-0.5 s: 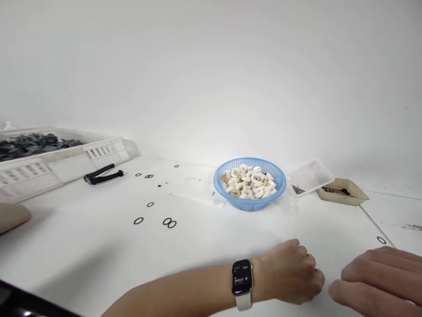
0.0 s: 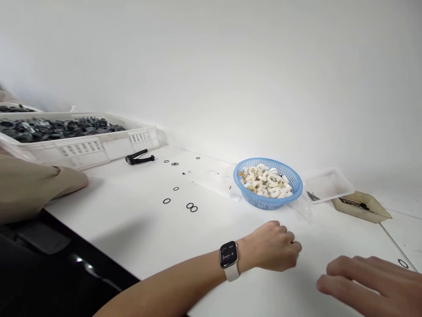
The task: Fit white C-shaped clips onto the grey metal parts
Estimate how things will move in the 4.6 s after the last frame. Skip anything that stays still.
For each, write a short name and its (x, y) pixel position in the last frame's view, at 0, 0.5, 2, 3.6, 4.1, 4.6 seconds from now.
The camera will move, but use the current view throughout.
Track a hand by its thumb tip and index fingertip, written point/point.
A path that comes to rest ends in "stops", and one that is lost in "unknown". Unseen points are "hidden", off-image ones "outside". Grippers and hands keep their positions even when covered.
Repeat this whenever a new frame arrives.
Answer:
grey metal carburetor body: hidden hidden hidden (193, 178) (195, 180) (279, 185)
left hand: (293, 252)/(285, 253) (289, 263)/(282, 258) (302, 256)/(306, 256) (196, 177)/(193, 172) (199, 174)/(196, 171) (280, 178)/(274, 161)

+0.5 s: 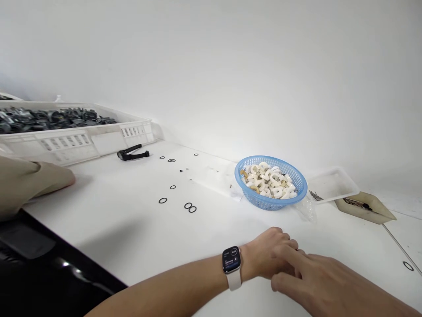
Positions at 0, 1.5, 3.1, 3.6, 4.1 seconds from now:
grey metal carburetor body: hidden hidden (191, 176) (193, 179) (290, 188)
left hand: (295, 268)/(288, 264) (312, 264)/(317, 264) (195, 175)/(192, 170) (198, 173)/(194, 169) (294, 181)/(284, 161)
right hand: (279, 307)/(270, 295) (338, 279)/(330, 276) unknown

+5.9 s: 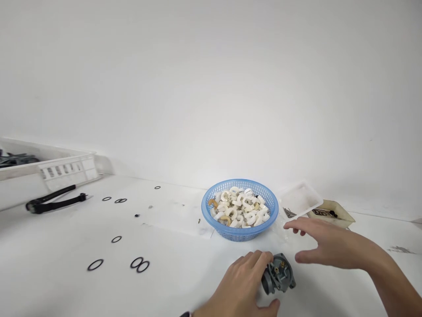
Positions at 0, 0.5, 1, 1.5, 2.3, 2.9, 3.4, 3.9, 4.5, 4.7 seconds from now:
grey metal carburetor body: (278, 274) (278, 276) (282, 275) (278, 276) (280, 276) (286, 276) (283, 279) (275, 276) (278, 284) (276, 284)
white C-shaped clip: hidden hidden hidden (261, 215) (282, 252) (283, 264) (288, 266) (283, 267) (275, 271) (276, 273)
left hand: (271, 308)/(273, 271) (264, 298)/(272, 265) (269, 282)/(277, 260) (264, 298)/(273, 264) (277, 270)/(279, 271) (270, 267)/(281, 272) (267, 264)/(278, 266) (272, 285)/(278, 259) (272, 292)/(272, 251) (275, 296)/(277, 267)
right hand: (298, 255)/(285, 229) (262, 205)/(256, 208) (242, 202)/(243, 197) (264, 210)/(259, 208) (292, 254)/(282, 243) (292, 262)/(282, 253) (289, 265)/(285, 258) (286, 272)/(281, 259) (305, 233)/(301, 234) (300, 216)/(299, 218)

